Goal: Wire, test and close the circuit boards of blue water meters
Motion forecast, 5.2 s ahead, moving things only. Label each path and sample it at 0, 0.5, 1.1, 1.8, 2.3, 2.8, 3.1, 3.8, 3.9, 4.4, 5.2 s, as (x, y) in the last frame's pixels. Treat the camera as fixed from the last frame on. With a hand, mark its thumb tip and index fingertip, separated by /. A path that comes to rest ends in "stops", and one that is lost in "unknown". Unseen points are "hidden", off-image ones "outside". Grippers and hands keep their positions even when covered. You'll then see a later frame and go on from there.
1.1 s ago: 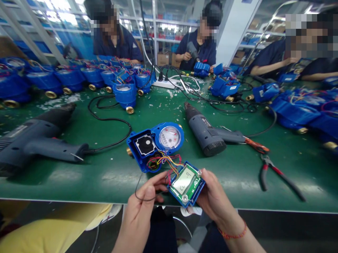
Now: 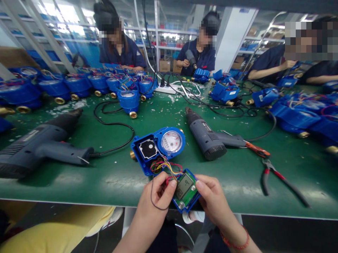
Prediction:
LCD circuit board in blue holder: (186, 190) (191, 187) (191, 189) (189, 191) (190, 190) (190, 189) (189, 186) (186, 182) (187, 182) (188, 184) (185, 184)
left hand: (178, 181)/(175, 191) (136, 191)/(145, 183) (167, 199)/(166, 184) (171, 197)/(170, 199) (172, 194)/(172, 191) (174, 193)/(172, 181) (174, 197)/(176, 190) (175, 195)/(173, 196) (176, 195)/(174, 196) (183, 199)/(180, 171) (179, 200)/(177, 173)
right hand: (193, 182)/(186, 190) (200, 171)/(197, 188) (200, 175)/(196, 192) (197, 176)/(198, 194) (199, 173)/(197, 192) (200, 172)/(199, 192) (201, 170)/(192, 179) (179, 205)/(189, 164) (180, 200)/(190, 163) (182, 205)/(188, 167) (184, 204)/(184, 167)

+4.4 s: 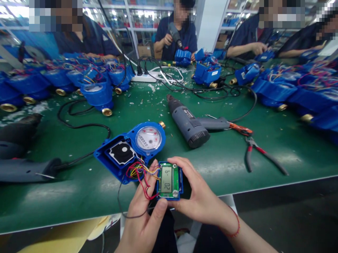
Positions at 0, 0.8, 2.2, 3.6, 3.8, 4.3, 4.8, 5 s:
LCD circuit board in blue holder: (170, 181) (167, 180) (168, 178) (168, 178) (169, 179) (169, 179) (170, 172) (169, 175)
left hand: (165, 197)/(159, 168) (163, 197)/(156, 171) (152, 195)/(156, 191) (147, 210)/(143, 222) (173, 196)/(174, 189) (172, 194)/(175, 193) (107, 151)/(95, 127) (133, 139)/(131, 131)
right hand: (165, 203)/(168, 163) (168, 201)/(163, 163) (164, 202)/(165, 160) (171, 191)/(165, 161) (183, 190)/(166, 162) (179, 187)/(166, 164) (180, 184)/(166, 160) (180, 184)/(163, 164)

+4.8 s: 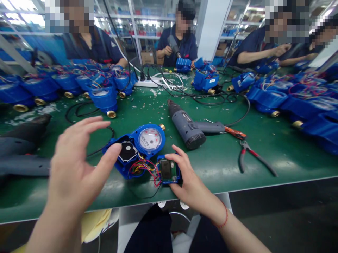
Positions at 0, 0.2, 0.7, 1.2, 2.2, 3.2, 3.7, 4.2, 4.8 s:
blue water meter body: (135, 150) (137, 151) (123, 161) (119, 163) (119, 164) (109, 157) (113, 156) stops
LCD circuit board in blue holder: (168, 170) (168, 172) (166, 163) (163, 158) (163, 161) (156, 157) (158, 155) (158, 153) (164, 155)
left hand: (116, 147)/(106, 127) (136, 139)/(134, 132) (110, 162)/(103, 146) (153, 171)/(160, 169) (106, 152)/(113, 140) (108, 151)/(103, 131) unknown
right hand: (178, 181)/(165, 158) (177, 182)/(162, 161) (174, 174)/(162, 155) (171, 160)/(160, 149) (171, 170)/(161, 150) (173, 162)/(154, 151) (164, 154)/(152, 146) (162, 147)/(150, 146) (167, 145)/(159, 150)

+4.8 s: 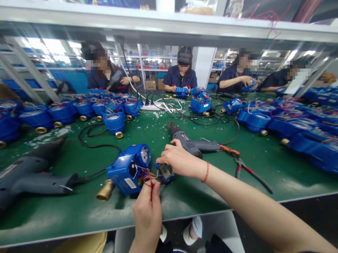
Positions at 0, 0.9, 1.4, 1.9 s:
LCD circuit board in blue holder: (165, 172) (154, 169) (171, 160) hidden
right hand: (168, 162)/(161, 167) (137, 179)/(142, 147) (133, 190)/(136, 152) (143, 187)/(142, 163)

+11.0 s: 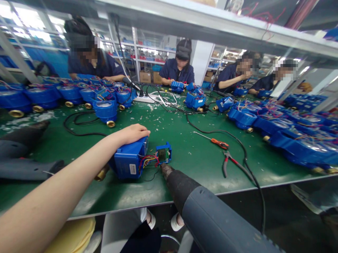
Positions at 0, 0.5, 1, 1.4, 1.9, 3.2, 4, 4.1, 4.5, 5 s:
LCD circuit board in blue holder: (163, 154) (163, 154) (163, 154) (163, 154) (163, 156) (157, 156) (154, 160) (153, 161) (154, 161) (156, 160)
grey heat gun: hidden hidden (211, 169) (195, 148) (198, 148) stops
left hand: (151, 132)/(149, 137) (151, 132)/(149, 137) (144, 116)/(146, 113) (161, 207)/(169, 198) (156, 183)/(156, 172) (154, 168)/(152, 167) (150, 174)/(148, 172) (154, 177)/(149, 173) (153, 170)/(151, 175) (150, 173)/(148, 176)

